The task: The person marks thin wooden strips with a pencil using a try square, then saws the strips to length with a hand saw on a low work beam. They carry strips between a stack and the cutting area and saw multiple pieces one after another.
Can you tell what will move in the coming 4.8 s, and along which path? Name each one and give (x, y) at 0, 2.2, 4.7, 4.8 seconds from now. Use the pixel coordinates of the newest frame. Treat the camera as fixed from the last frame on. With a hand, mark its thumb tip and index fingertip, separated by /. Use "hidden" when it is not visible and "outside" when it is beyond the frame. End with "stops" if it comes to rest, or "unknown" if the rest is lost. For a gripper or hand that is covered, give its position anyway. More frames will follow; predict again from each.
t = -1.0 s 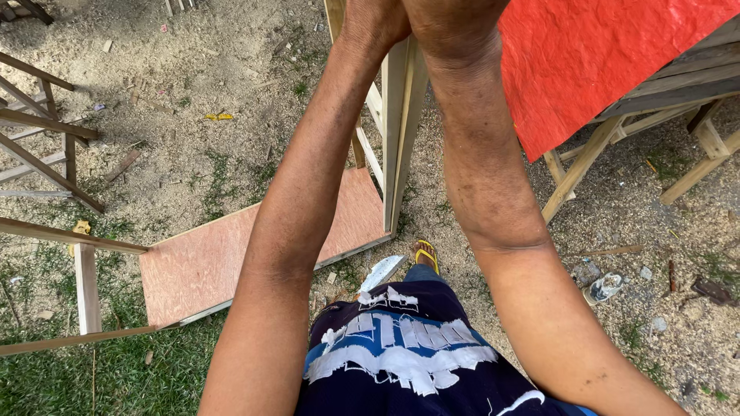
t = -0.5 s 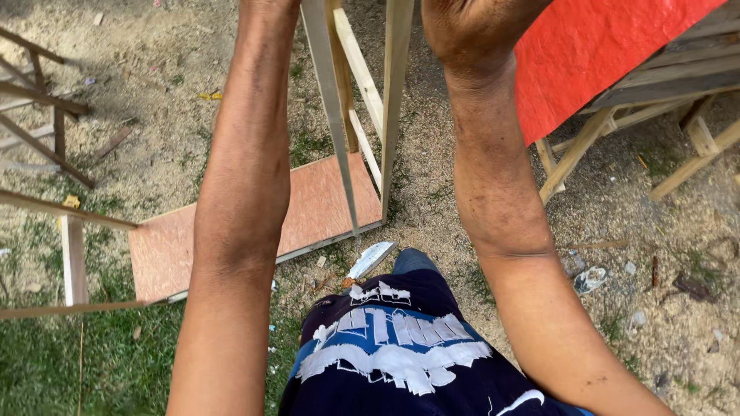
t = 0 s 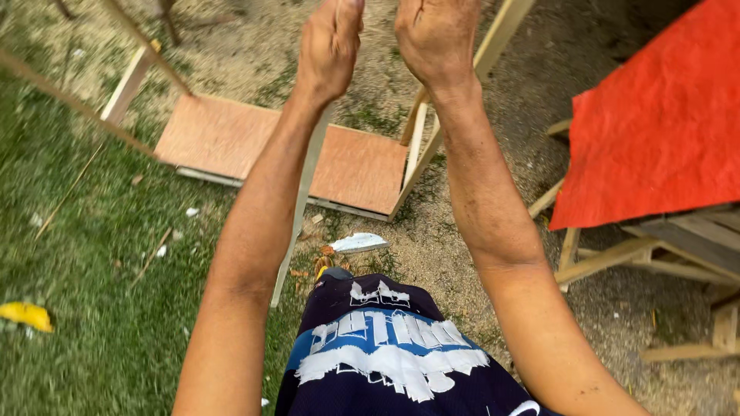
long pale wooden strip: (314, 144) hidden hidden (466, 67)
orange pencil: hidden (541, 50) (560, 9) (540, 22)
right hand: outside/(416, 9) (519, 29)/(529, 67) (546, 19)/(521, 14) (537, 26)/(511, 35)

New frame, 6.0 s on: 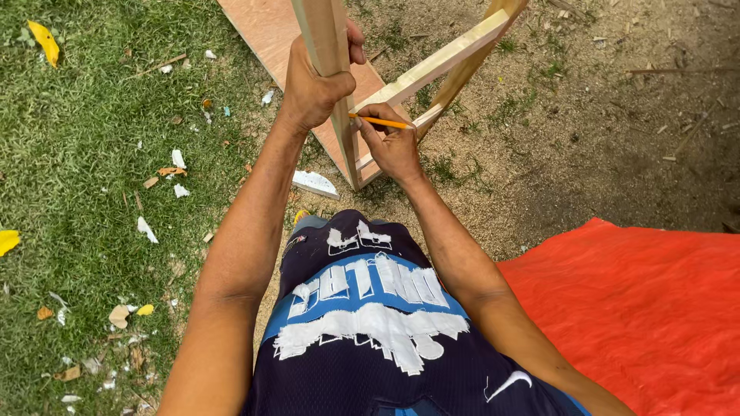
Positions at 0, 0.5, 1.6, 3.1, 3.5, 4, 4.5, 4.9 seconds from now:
long pale wooden strip: (324, 46) (319, 44) (329, 48) (354, 158) (353, 156) (351, 153) (351, 150) (342, 110)
orange pencil: (383, 121) (387, 108) (402, 101) (385, 161) (382, 162) (377, 162) (398, 152) (407, 147)
left hand: (346, 82)/(359, 46) (344, 76)/(358, 37) (351, 69)/(364, 31) (371, 141)/(365, 140) (368, 138)/(366, 136) (366, 137)/(363, 135) (367, 138)/(364, 133) (331, 119)/(360, 95)
right hand: (359, 121)/(361, 115) (364, 110)/(365, 105) (376, 97)/(376, 96) (369, 158)/(371, 155) (366, 158)/(368, 155) (363, 158)/(364, 156) (379, 148)/(381, 147) (389, 141)/(382, 138)

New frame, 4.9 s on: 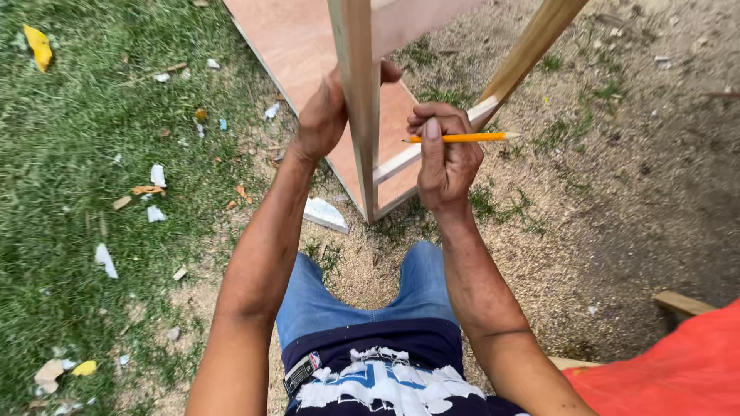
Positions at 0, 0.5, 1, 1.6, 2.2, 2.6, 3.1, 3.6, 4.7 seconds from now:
long pale wooden strip: (353, 69) outside outside outside outside outside (7, 243) outside outside
orange pencil: (462, 138) outside outside hidden hidden outside outside outside hidden
left hand: (331, 78)/(384, 52) outside outside outside outside outside/(216, 71) (9, 379)/(70, 407) outside outside
right hand: (432, 124)/(418, 124) outside unknown

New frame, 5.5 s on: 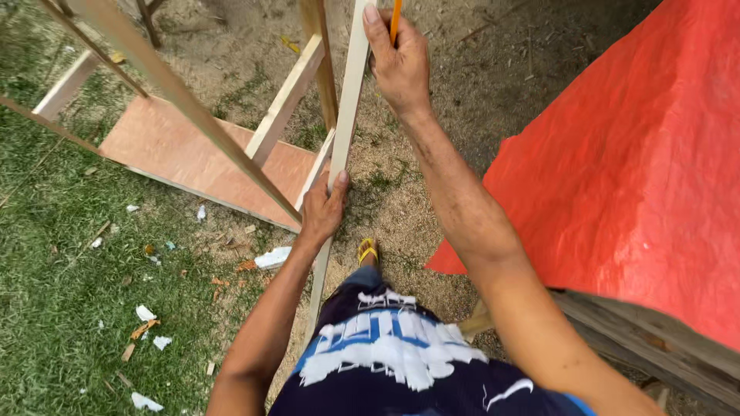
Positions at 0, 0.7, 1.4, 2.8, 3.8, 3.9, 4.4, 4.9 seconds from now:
long pale wooden strip: (349, 104) outside outside outside outside outside outside outside
orange pencil: (395, 17) outside outside outside outside outside outside outside
left hand: (344, 178)/(343, 194) (377, 32)/(375, 59) outside outside outside outside outside outside
right hand: (373, 17)/(361, 25) outside outside outside outside outside outside outside

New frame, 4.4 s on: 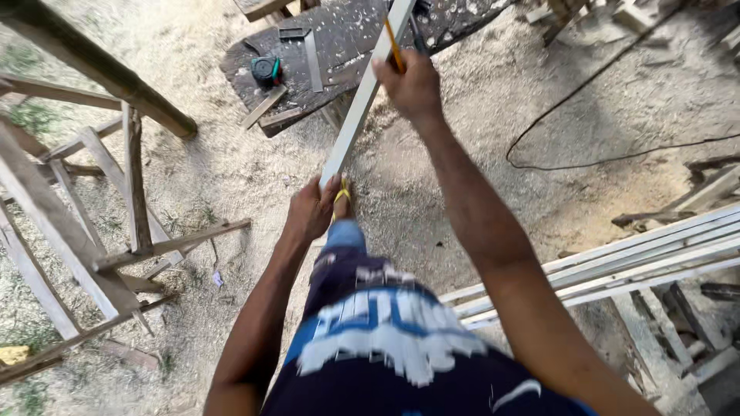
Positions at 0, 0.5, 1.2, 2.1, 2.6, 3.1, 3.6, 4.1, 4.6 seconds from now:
long pale wooden strip: (356, 116) (415, 24) outside outside outside (246, 29) stops
orange pencil: (393, 43) outside outside outside outside outside outside hidden hidden
left hand: (336, 181)/(330, 185) (383, 60)/(369, 81) (441, 6)/(417, 15) outside outside outside (664, 1)/outside outside outside
right hand: (375, 67)/(389, 81) outside/(448, 14) outside outside outside outside outside outside outside

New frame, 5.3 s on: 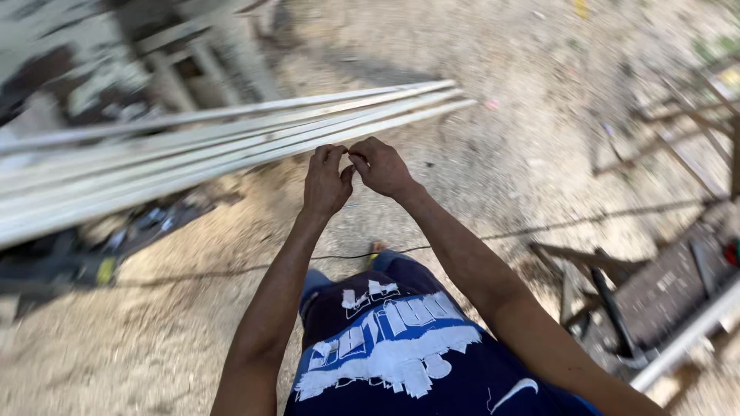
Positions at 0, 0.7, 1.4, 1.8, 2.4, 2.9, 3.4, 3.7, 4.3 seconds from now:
left hand: (351, 169)/(345, 150) (459, 65)/(463, 45) outside outside outside outside outside outside outside
right hand: (352, 160)/(353, 154) (496, 67)/(501, 57) outside outside outside outside outside outside outside

